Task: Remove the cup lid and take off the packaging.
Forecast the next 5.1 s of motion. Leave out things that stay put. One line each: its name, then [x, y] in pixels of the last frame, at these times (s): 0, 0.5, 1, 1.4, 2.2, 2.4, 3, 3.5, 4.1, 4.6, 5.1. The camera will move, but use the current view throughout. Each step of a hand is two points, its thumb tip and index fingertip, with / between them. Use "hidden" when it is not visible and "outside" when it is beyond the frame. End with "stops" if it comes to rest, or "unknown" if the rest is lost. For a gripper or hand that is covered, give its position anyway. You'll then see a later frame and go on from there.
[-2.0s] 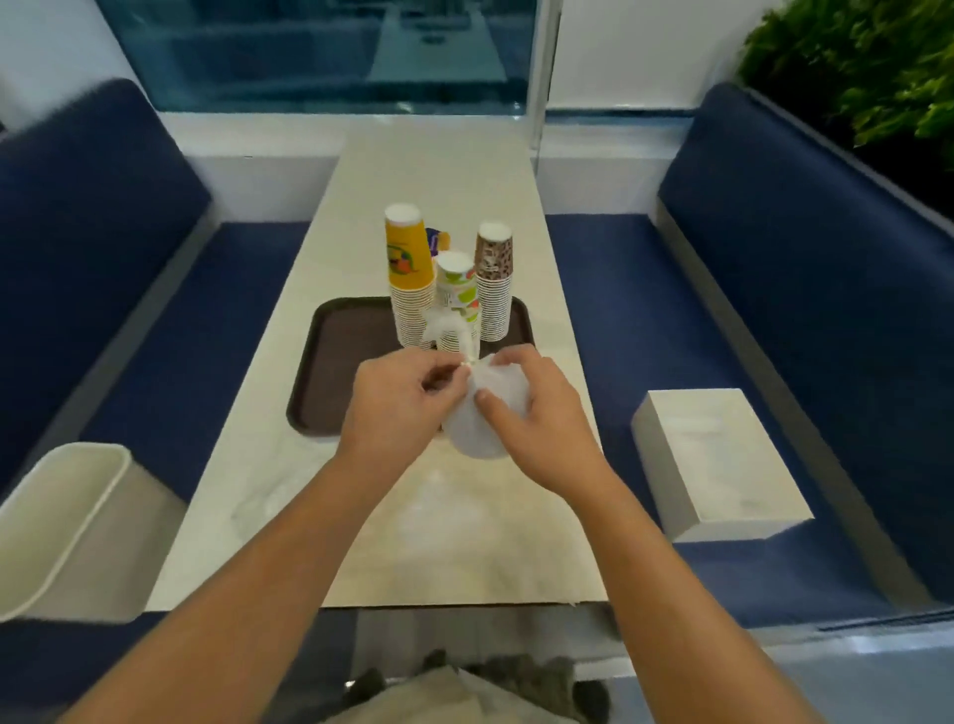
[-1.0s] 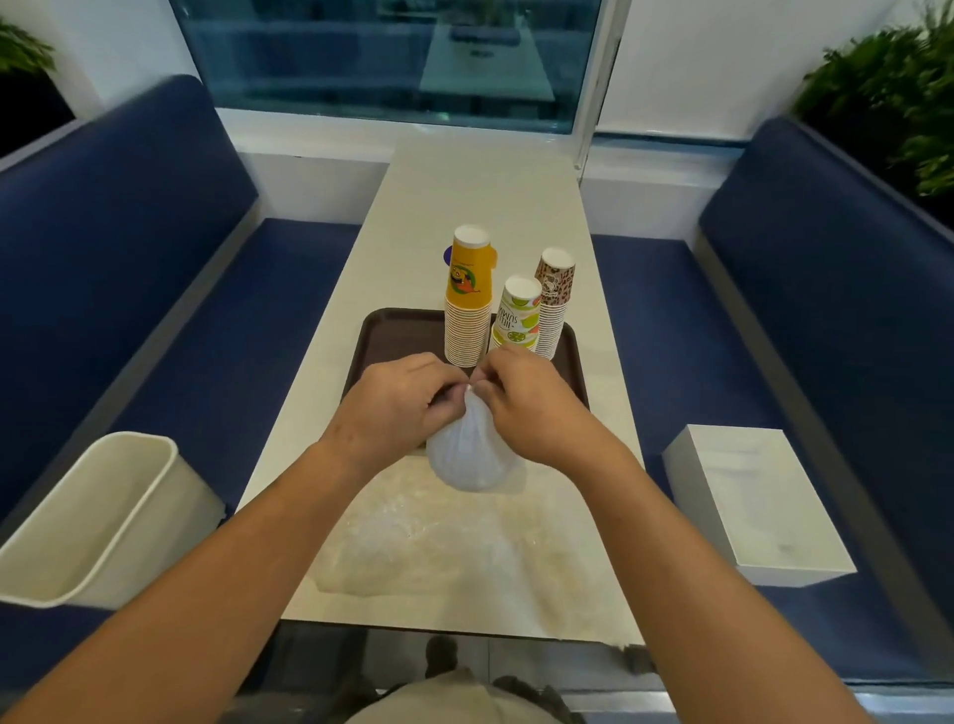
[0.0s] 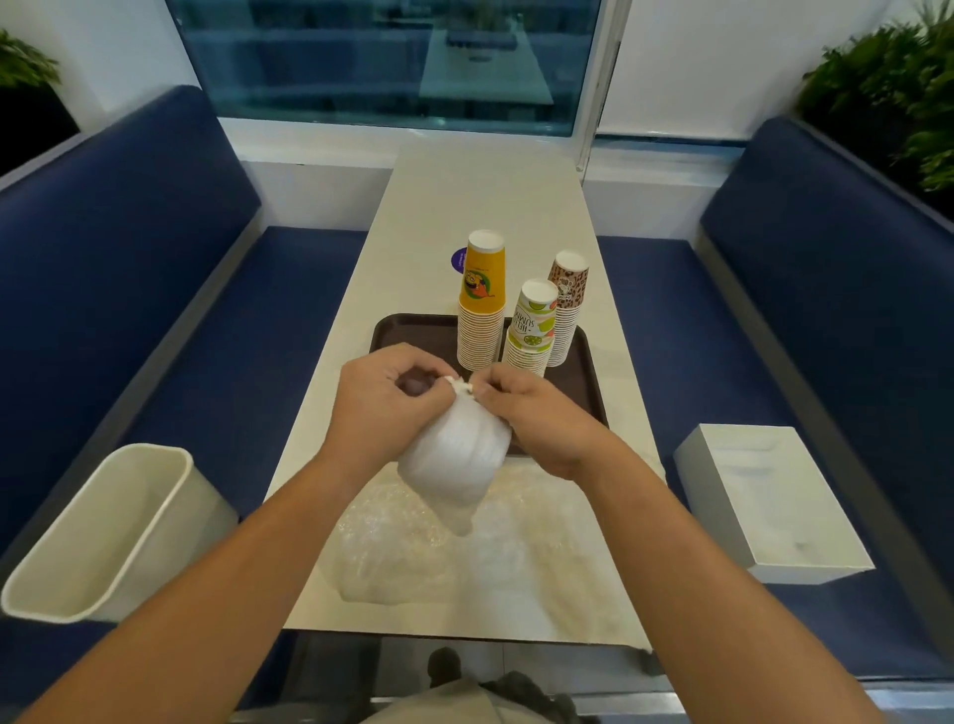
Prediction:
translucent plastic bag: [455, 451] [458, 448] [440, 422] [428, 416] [452, 370] [445, 355] [448, 328] [450, 369] [448, 374] [430, 405] [431, 393]
stack of white cup lids: [453, 458] [460, 445] [440, 434] [428, 434] [455, 388] [444, 350] [448, 323] [456, 356] [466, 404] [431, 421] [432, 429]
left hand: [444, 381]/[454, 373] [454, 386]/[463, 391] [441, 385]/[454, 361] [429, 382]/[420, 361] [461, 345]/[453, 336] [450, 349]/[442, 340] [433, 350]/[437, 344] [405, 347]/[421, 354] [286, 279]/[273, 287] [420, 365]/[423, 354] [421, 344]/[426, 350]
right hand: [471, 385]/[464, 399] [468, 377]/[469, 396] [461, 361]/[460, 377] [448, 387]/[451, 373] [456, 362]/[452, 337] [464, 364]/[449, 340] [483, 343]/[475, 342] [488, 330]/[457, 313] [459, 368]/[453, 369] [440, 366]/[431, 373] [437, 353]/[435, 373]

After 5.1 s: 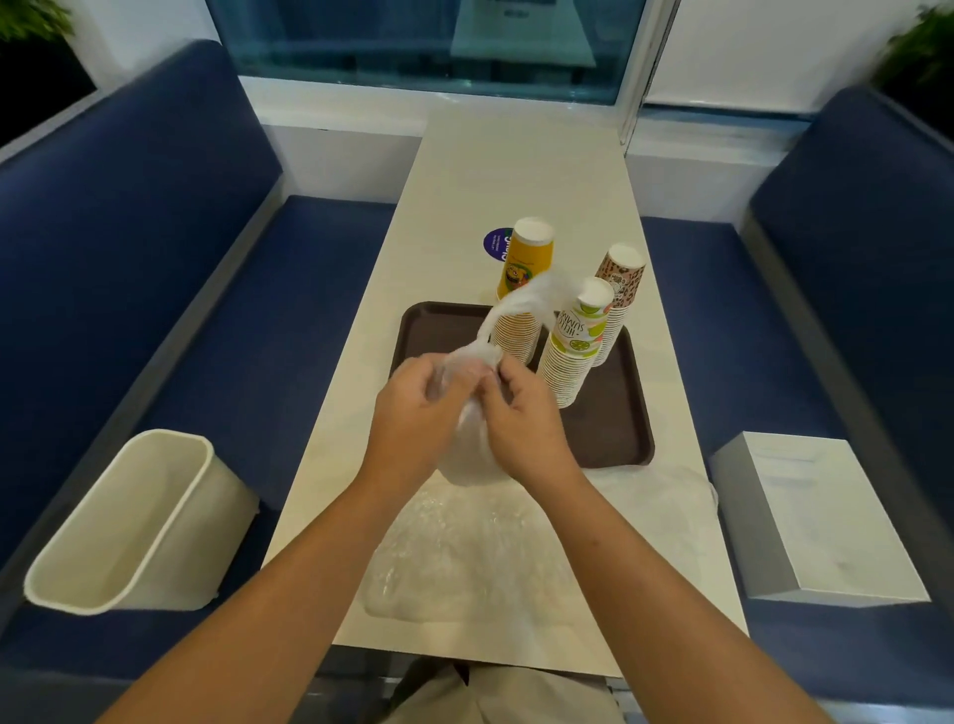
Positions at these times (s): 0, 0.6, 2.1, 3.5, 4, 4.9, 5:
translucent plastic bag: [473, 411] [453, 454] [489, 393] [474, 380] [470, 387] [519, 441] [514, 440]
stack of white cup lids: [473, 451] [473, 500] [491, 462] [468, 449] [447, 462] [457, 430] [457, 426]
left hand: [463, 356]/[468, 362] [481, 390]/[450, 406] [458, 339]/[474, 350] [446, 320]/[465, 331] [472, 292]/[495, 302] [442, 404]/[441, 368] [428, 386]/[433, 369]
right hand: [480, 365]/[476, 386] [456, 405]/[471, 372] [520, 354]/[516, 343] [565, 397]/[543, 366] [475, 429]/[471, 390] unknown

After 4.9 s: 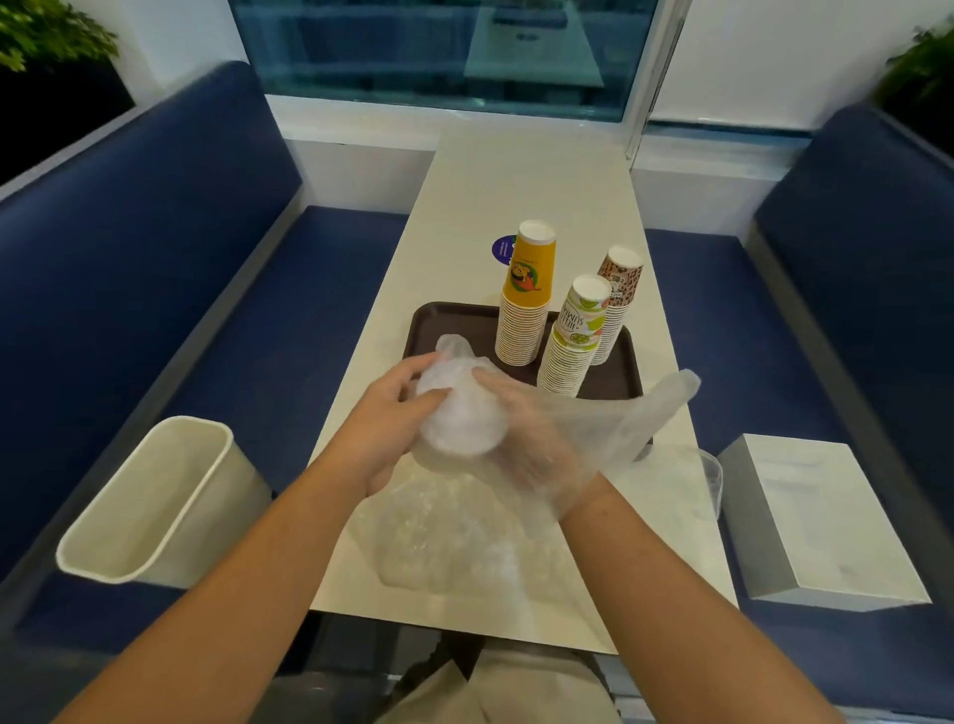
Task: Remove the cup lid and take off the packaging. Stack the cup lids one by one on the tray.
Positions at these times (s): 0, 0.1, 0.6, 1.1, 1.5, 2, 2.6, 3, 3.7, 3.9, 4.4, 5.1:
translucent plastic bag: [522, 433] [517, 432] [492, 436] [501, 497] [459, 543] stops
stack of white cup lids: [462, 409] [462, 405] [501, 403] [570, 405] [546, 425] [449, 393] [422, 355] [408, 344] [402, 352] [403, 348] [391, 356] [395, 355]
left hand: [448, 384]/[448, 351] [437, 367]/[442, 353] [454, 379]/[462, 387] [453, 478]/[476, 442] [498, 561]/[507, 482] [439, 339]/[486, 367] [422, 316]/[435, 332] [409, 313]/[421, 326] [395, 325]/[421, 343] [393, 323]/[416, 341] [378, 333]/[394, 341] [381, 324]/[406, 341]

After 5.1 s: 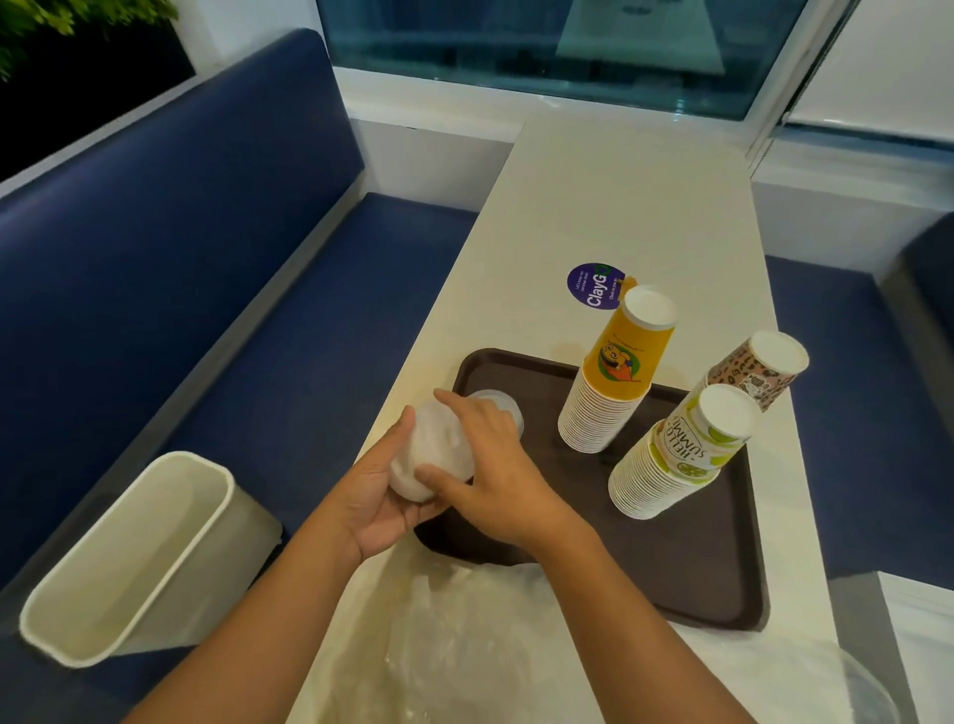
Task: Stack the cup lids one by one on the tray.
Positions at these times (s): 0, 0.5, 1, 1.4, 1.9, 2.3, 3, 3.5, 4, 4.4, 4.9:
stack of white cup lids: [426, 454] [420, 442] [411, 435] [416, 434] [438, 442] [417, 434] [400, 434] [410, 433] [416, 454] [418, 452] [400, 443]
white cup lid: hidden [493, 384] [486, 408] [498, 407] hidden hidden hidden hidden hidden hidden hidden
white cup lid: hidden hidden hidden hidden [458, 420] [488, 394] [486, 408] [482, 413] [500, 414] hidden hidden
white cup lid: hidden hidden hidden hidden hidden hidden hidden hidden [430, 436] [465, 411] [477, 412]
left hand: [414, 411]/[446, 424] [410, 413]/[424, 414] [393, 407]/[414, 405] [404, 402]/[424, 404] [433, 399]/[461, 407] [413, 411]/[426, 396] [387, 415]/[408, 393] [406, 409]/[420, 402] [401, 403]/[442, 410] [397, 402]/[444, 407] [379, 398]/[419, 400]
right hand: [416, 465]/[436, 389] [472, 384]/[506, 349] [462, 426]/[470, 382] [435, 406]/[458, 350] [429, 441]/[456, 366] [465, 406]/[500, 354] [461, 428]/[483, 377] [445, 434]/[468, 371] [406, 471]/[429, 383] [436, 432]/[476, 364] [454, 432]/[482, 377]

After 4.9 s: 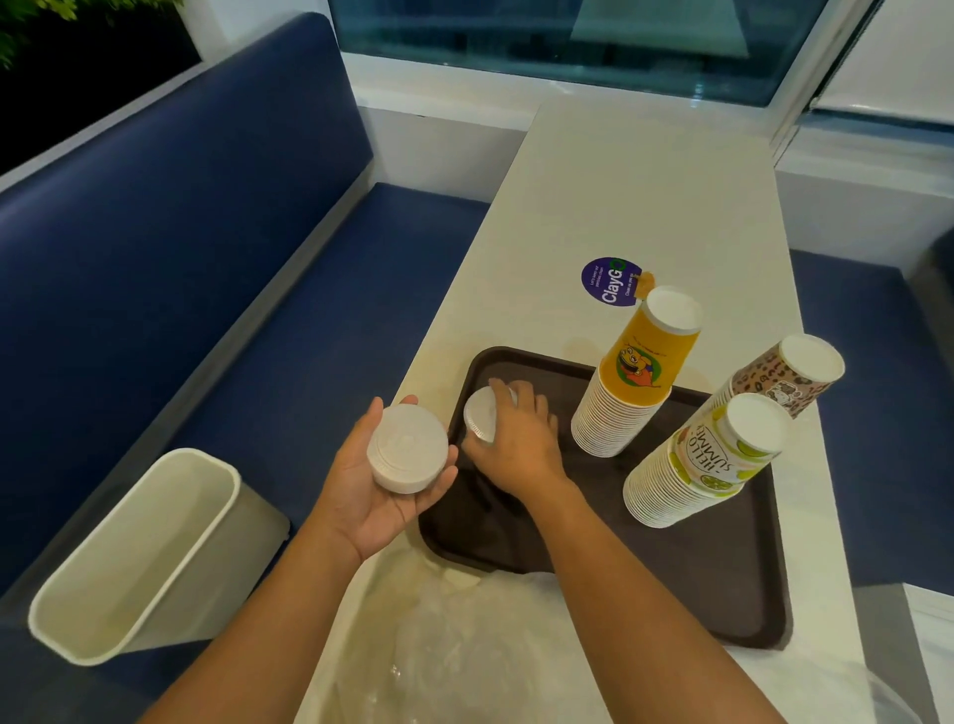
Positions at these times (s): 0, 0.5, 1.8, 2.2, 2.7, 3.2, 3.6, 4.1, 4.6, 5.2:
stack of white cup lids: [407, 448] [412, 446] [428, 451] [421, 442] [417, 452] [411, 446] [408, 439] [445, 433] [490, 417] [496, 423]
white cup lid: hidden hidden [449, 448] [454, 423] [491, 418] [489, 419] [509, 420] [509, 420] hidden hidden
left hand: [386, 402]/[427, 402] [393, 401]/[431, 398] [417, 393]/[458, 401] [415, 391]/[456, 401] [400, 404]/[438, 407] [397, 401]/[431, 401] [378, 390]/[432, 394] [399, 393]/[466, 410] [474, 400]/[464, 391] [483, 406]/[466, 397]
right hand: [463, 435]/[492, 377] [462, 440]/[477, 389] [418, 461]/[449, 372] [428, 443]/[459, 362] [464, 450]/[477, 386] [468, 457]/[469, 391] [464, 425]/[491, 351] [422, 471]/[443, 378] [464, 447]/[485, 375] [524, 408]/[526, 383]

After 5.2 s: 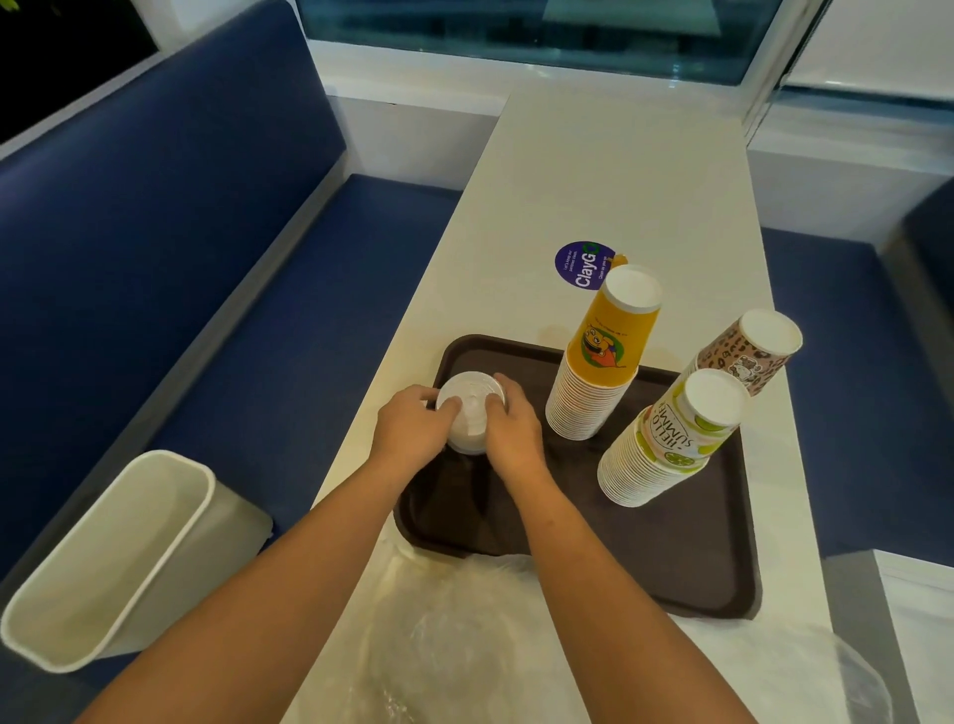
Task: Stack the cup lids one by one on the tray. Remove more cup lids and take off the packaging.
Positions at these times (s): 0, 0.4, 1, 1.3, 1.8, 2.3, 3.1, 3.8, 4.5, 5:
plastic-wrapped pack of cup lids: hidden hidden hidden hidden hidden hidden outside [920, 713] outside outside
left hand: [454, 394]/[438, 386] [452, 387]/[436, 375] [438, 396]/[418, 382] [456, 509]/[446, 459] [459, 719]/[478, 648] outside/[538, 641] outside outside outside outside
right hand: [496, 395]/[498, 369] [495, 390]/[506, 365] [510, 412]/[520, 388] [538, 501]/[537, 455] outside/[532, 648] [596, 720]/[611, 646] outside outside outside outside

